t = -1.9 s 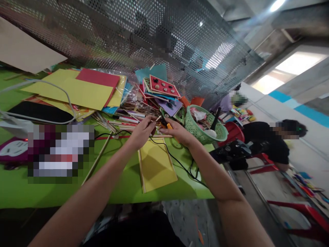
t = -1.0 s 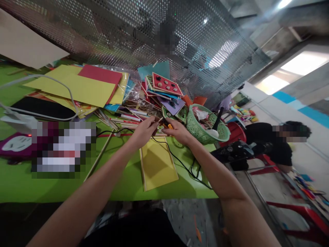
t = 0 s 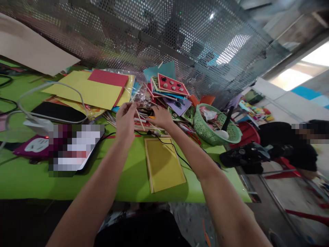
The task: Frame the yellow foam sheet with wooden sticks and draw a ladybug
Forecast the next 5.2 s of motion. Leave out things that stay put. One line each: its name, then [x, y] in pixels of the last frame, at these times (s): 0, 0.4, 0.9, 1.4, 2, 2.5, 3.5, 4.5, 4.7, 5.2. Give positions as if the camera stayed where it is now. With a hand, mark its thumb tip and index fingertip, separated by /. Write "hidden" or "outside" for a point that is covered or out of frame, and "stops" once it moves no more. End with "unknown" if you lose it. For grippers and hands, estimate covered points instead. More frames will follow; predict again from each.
thin wooden stick: [139, 117] [147, 113] [168, 156] [164, 187] [166, 187] [175, 185] [167, 169] [146, 154] [147, 163] [152, 162]
blue hot glue gun: hidden hidden [221, 174] [221, 174] [221, 174] [221, 174] [219, 169] [237, 176] [244, 180] [200, 189]
left hand: [137, 101]/[137, 106] [148, 107]/[146, 113] [168, 157]/[169, 155] [151, 182]/[153, 182] [157, 189]/[158, 186] [155, 188]/[157, 185] [151, 178]/[149, 179] [132, 165]/[128, 166] [135, 164]/[130, 165] [146, 178]/[155, 171]
right hand: [145, 119]/[151, 110] [161, 116]/[157, 116] [178, 161]/[174, 162] [178, 185]/[173, 186] [177, 184]/[174, 184] [193, 178]/[189, 179] [216, 169]/[222, 170] [236, 187]/[227, 179] [241, 190]/[231, 180] [201, 199]/[196, 193]

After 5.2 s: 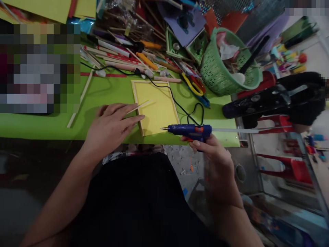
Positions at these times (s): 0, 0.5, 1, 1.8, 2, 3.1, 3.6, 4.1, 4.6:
blue hot glue gun: [191, 132] [173, 136] [172, 136] [174, 136] [172, 136] [180, 135] stops
right hand: [190, 141]/[186, 137] [172, 147]/[172, 144] [171, 146]/[172, 145] [171, 146]/[174, 144] [171, 146]/[173, 146] [178, 144]/[177, 141] [176, 144]/[174, 139] [176, 145]/[175, 140] [177, 144]/[177, 140]

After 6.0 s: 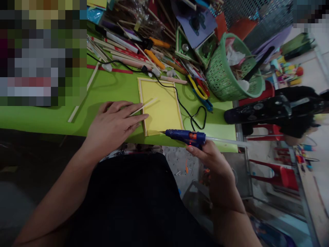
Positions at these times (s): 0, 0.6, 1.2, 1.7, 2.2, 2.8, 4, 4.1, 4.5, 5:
blue hot glue gun: [188, 137] [190, 137] [195, 138] [193, 138] [194, 138] [198, 137] [201, 137] [201, 138] [201, 137] [194, 138]
right hand: [184, 146]/[181, 138] [186, 145]/[183, 139] [191, 145]/[189, 143] [189, 146]/[187, 140] [191, 146]/[189, 141] [194, 144]/[192, 141] [196, 145]/[196, 144] [196, 145]/[196, 144] [196, 145]/[196, 143] [192, 146]/[191, 142]

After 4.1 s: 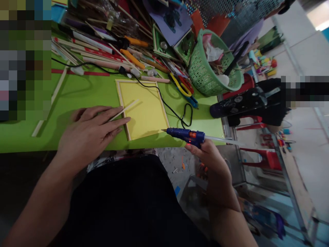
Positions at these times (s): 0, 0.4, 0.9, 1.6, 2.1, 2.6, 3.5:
blue hot glue gun: [188, 136] [187, 136] [180, 137] [188, 136] [188, 136] [185, 136] [191, 136]
right hand: [183, 144]/[184, 142] [183, 144]/[183, 142] [178, 145]/[178, 142] [184, 143]/[187, 144] [185, 144]/[185, 141] [183, 143]/[185, 142] [187, 144]/[190, 145]

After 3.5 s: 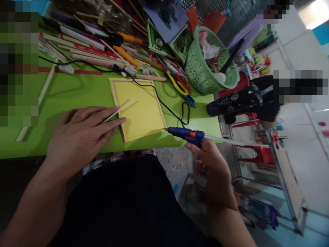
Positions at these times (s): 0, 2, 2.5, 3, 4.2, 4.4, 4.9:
thin wooden stick: [118, 111] [116, 111] [115, 111] [114, 111] [146, 133] [142, 135] [140, 137]
blue hot glue gun: [188, 135] [186, 136] [217, 123] [207, 122] stops
right hand: [185, 143]/[188, 145] [183, 144]/[185, 143] [214, 126]/[207, 130] [212, 122]/[210, 133] [163, 131]/[156, 131] [161, 132]/[152, 133] [157, 132]/[149, 135]

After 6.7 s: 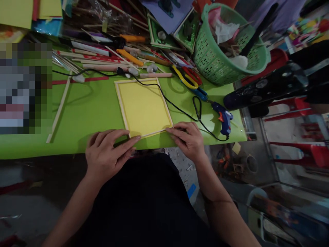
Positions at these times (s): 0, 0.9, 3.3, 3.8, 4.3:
right hand: [173, 134]/[166, 129] [154, 146]/[147, 135] [179, 129]/[177, 125] [174, 134]/[168, 129] [172, 133]/[167, 130]

